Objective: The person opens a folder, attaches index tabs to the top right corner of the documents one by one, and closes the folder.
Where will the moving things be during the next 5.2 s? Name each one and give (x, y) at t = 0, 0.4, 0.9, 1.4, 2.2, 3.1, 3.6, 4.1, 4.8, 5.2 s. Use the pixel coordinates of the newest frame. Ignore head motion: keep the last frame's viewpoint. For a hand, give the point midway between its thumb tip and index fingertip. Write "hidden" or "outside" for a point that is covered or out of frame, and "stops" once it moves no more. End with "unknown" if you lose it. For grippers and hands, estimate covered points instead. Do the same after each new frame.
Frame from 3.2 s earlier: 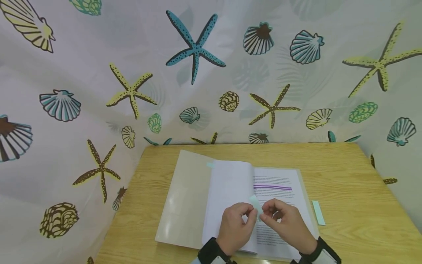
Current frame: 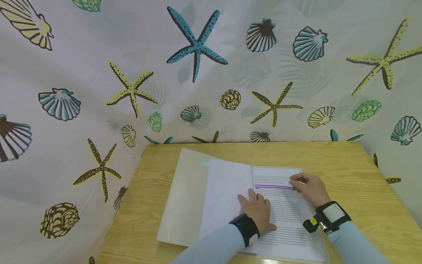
light blue index tab: (291, 181) (296, 176) (294, 173) stops

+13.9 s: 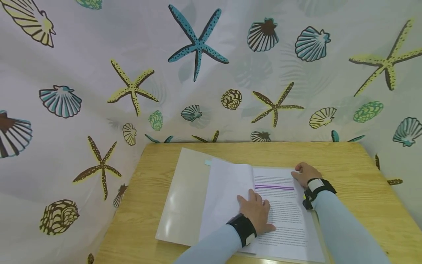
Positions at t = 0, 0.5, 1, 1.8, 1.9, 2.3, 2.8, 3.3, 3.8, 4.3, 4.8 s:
left hand: (268, 211) (269, 210) (269, 208) (268, 207) (269, 207) (248, 197) (218, 199) (219, 205) (219, 206) (206, 199) (208, 200)
right hand: (292, 170) (294, 167) (295, 167) (290, 189) (289, 195) (296, 210) (298, 215) (295, 222) stops

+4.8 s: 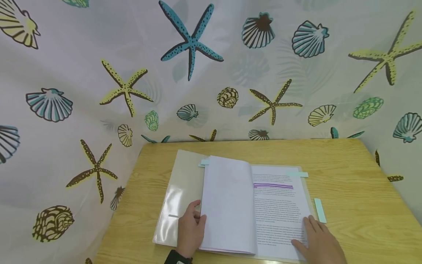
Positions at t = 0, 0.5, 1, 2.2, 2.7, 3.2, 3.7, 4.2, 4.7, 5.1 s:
page with purple highlighting: (280, 209) (280, 208) (276, 208) (272, 205) (278, 205) (274, 206) (262, 206) (230, 203) (231, 192) (225, 194)
left hand: (205, 204) (206, 206) (204, 205) (206, 205) (207, 204) (205, 203) (202, 201) (200, 192) (233, 192) (254, 197)
right hand: (295, 225) (294, 226) (291, 227) (284, 212) (306, 198) (285, 202) (265, 199) (250, 199) (243, 202) (245, 203)

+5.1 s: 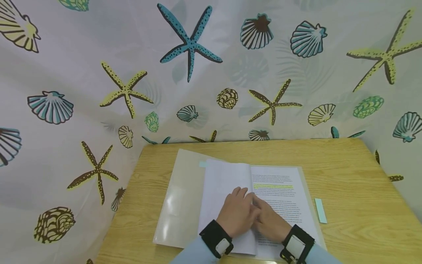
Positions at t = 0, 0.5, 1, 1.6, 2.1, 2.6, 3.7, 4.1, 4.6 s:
light blue index tab pad: (320, 210) (320, 210) (320, 210) (320, 210) (320, 210) hidden (319, 207) (324, 204) (299, 195)
left hand: (255, 197) (265, 195) (260, 197) (257, 198) (258, 198) (259, 198) (266, 205) (266, 205) (263, 201)
right hand: (245, 203) (247, 207) (248, 208) (249, 213) (253, 211) (297, 200) (318, 212) (320, 205) (296, 194)

